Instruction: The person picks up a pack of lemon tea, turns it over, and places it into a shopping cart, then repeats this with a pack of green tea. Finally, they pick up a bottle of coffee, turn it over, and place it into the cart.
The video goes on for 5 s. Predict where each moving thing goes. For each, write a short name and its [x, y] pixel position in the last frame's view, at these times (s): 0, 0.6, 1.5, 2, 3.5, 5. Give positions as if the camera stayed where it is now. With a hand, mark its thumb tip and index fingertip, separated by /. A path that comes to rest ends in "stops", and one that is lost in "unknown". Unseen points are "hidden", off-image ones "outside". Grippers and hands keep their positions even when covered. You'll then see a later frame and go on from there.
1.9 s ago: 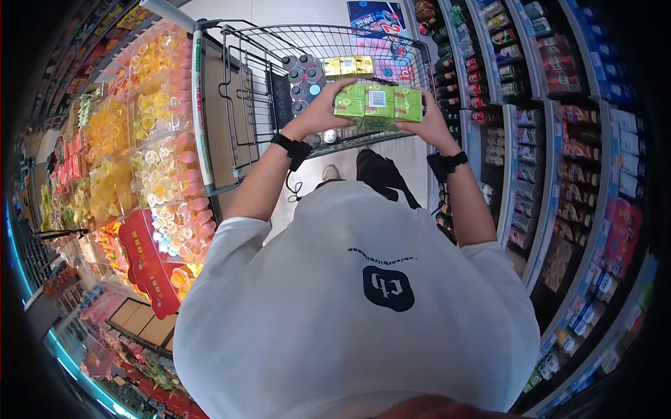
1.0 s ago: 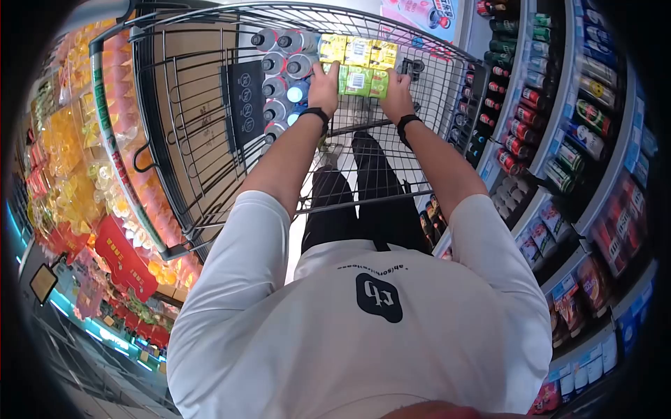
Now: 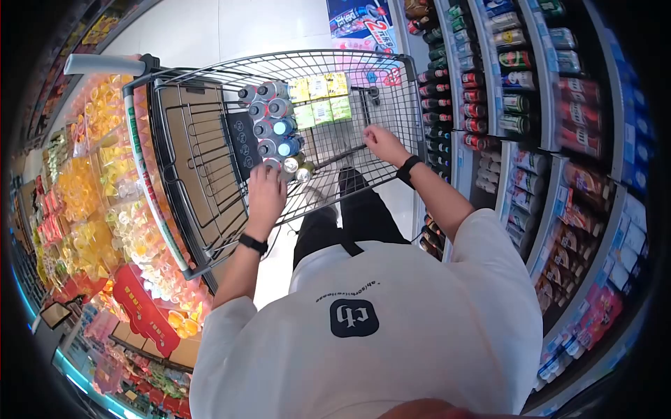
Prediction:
brown Nescafe coffee bottle: [549, 291] [549, 291] [549, 291] [549, 291] [547, 301] [530, 357]
left hand: [282, 179]/[277, 172] [273, 215]/[271, 221] [285, 177]/[278, 182] [276, 159]/[269, 158] [545, 301]/[553, 287] [522, 371]/[527, 359]
right hand: [365, 141]/[365, 136] [386, 189]/[388, 183] [420, 177]/[419, 170] [369, 279]/[370, 278] [550, 301]/[553, 301] [517, 375]/[526, 357]

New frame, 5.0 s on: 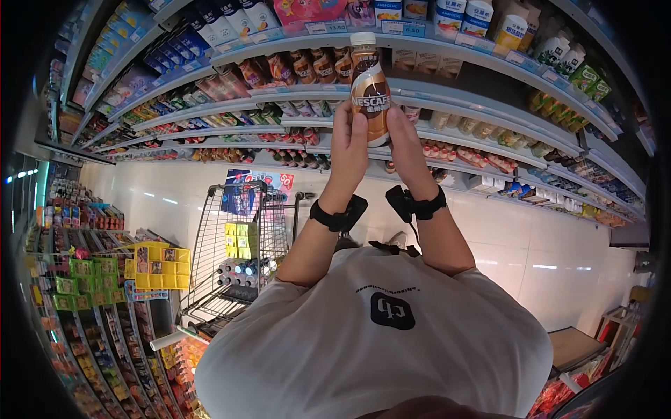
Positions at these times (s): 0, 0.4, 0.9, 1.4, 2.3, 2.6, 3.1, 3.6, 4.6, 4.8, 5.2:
brown Nescafe coffee bottle: [369, 92] [346, 101] [310, 143] [297, 151] [286, 166] [289, 163] [278, 165] [264, 151] [206, 238] [202, 248] [232, 252]
left hand: [358, 113]/[363, 101] [323, 142]/[318, 111] [272, 196]/[272, 155] [253, 183]/[270, 164] [248, 190]/[267, 170] [259, 186]/[270, 165] [255, 191]/[262, 164] [254, 173]/[255, 149] [220, 240]/[201, 235] [215, 252]/[197, 247] [237, 254]/[236, 255]
right hand: [391, 108]/[373, 100] [357, 134]/[343, 111] [300, 186]/[302, 150] [285, 190]/[298, 157] [265, 203]/[286, 169] [268, 200]/[287, 165] [263, 197]/[282, 159] [259, 170]/[271, 134] [202, 246]/[194, 233] [198, 257]/[192, 247] [226, 257]/[220, 256]

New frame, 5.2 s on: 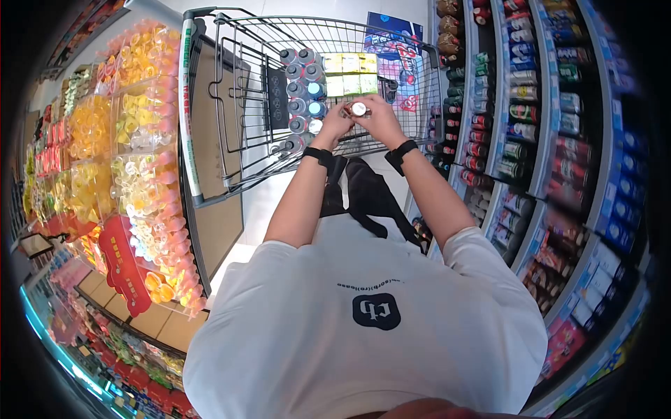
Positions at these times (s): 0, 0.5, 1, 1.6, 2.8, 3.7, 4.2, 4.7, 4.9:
brown Nescafe coffee bottle: [356, 111] [338, 108] [333, 106] [324, 113] stops
brown Nescafe coffee bottle: [524, 311] [524, 311] [524, 311] [524, 311] [524, 311] [521, 314] [528, 353] [542, 355] [547, 350]
left hand: [353, 116]/[346, 104] [338, 110]/[338, 104] [339, 110]/[335, 100] [329, 127]/[330, 121] [492, 280]/[496, 275] [518, 316]/[529, 314] [522, 359]/[539, 346] [543, 355]/[554, 344] [547, 350]/[553, 339]
right hand: [355, 116]/[354, 103] [340, 101]/[334, 95] [338, 104]/[331, 96] [376, 123]/[377, 115] [459, 314]/[463, 310] [514, 309]/[520, 313] [518, 349]/[530, 352] [536, 368]/[547, 349] [539, 366]/[552, 347]

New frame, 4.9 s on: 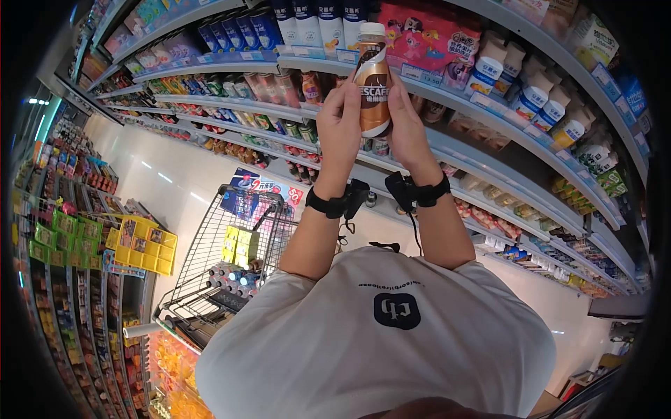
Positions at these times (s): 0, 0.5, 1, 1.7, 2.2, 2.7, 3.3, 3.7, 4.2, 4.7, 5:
brown Nescafe coffee bottle: [372, 83] [367, 89] [376, 89] [428, 127] [423, 87] [364, 75] [351, 67] [352, 82] [279, 108] [194, 193] [200, 234]
left hand: [357, 89]/[359, 79] [346, 92]/[348, 89] [359, 101]/[358, 87] [415, 135]/[414, 121] [404, 95]/[398, 72] [350, 81]/[344, 66] [336, 75]/[339, 68] [350, 98]/[335, 84] [284, 127]/[261, 111] [204, 211]/[182, 191] [213, 242]/[195, 232]
right hand: [395, 86]/[381, 70] [388, 91]/[373, 72] [398, 97]/[390, 68] [448, 143]/[446, 107] [460, 98]/[442, 55] [403, 80]/[381, 44] [372, 78]/[364, 46] [376, 95]/[361, 67] [300, 114]/[287, 84] [209, 206]/[192, 179] [212, 241]/[196, 231]

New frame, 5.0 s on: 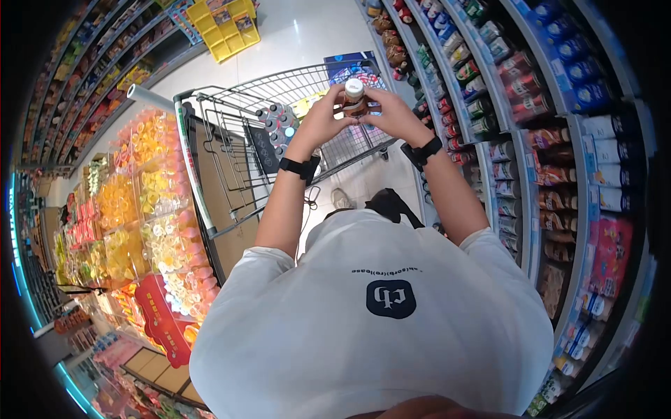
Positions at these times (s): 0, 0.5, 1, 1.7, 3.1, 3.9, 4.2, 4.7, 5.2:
brown Nescafe coffee bottle: [354, 100] [326, 122] [326, 136] [325, 136] [339, 138] hidden hidden hidden hidden
left hand: [357, 122]/[349, 90] [332, 132]/[326, 119] [330, 140]/[326, 134] [333, 139]/[327, 137] [329, 151]/[328, 151] [461, 182]/[461, 180] [519, 204]/[522, 200] [553, 230]/[564, 222] [555, 236]/[562, 222]
right hand: [361, 123]/[356, 92] [334, 126]/[325, 114] [332, 137]/[323, 130] [330, 135]/[323, 128] [432, 252]/[435, 252] [439, 290]/[440, 289] [497, 277]/[500, 273] [550, 230]/[561, 231] [548, 232]/[556, 234]

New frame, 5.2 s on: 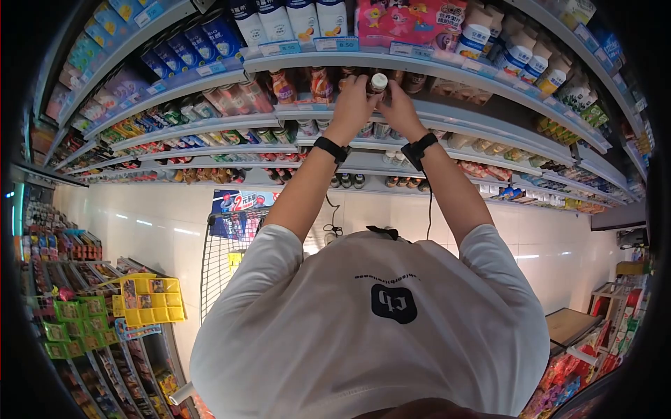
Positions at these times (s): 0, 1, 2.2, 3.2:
brown Nescafe coffee bottle: [375, 89] [342, 64] [370, 74] [377, 80]
left hand: [379, 95]/[367, 83] [345, 75]/[327, 62] [362, 85]/[361, 77] [371, 98]/[360, 84]
right hand: [376, 102]/[382, 89] [369, 55]/[347, 52] [388, 77]/[377, 59] [404, 91]/[397, 57]

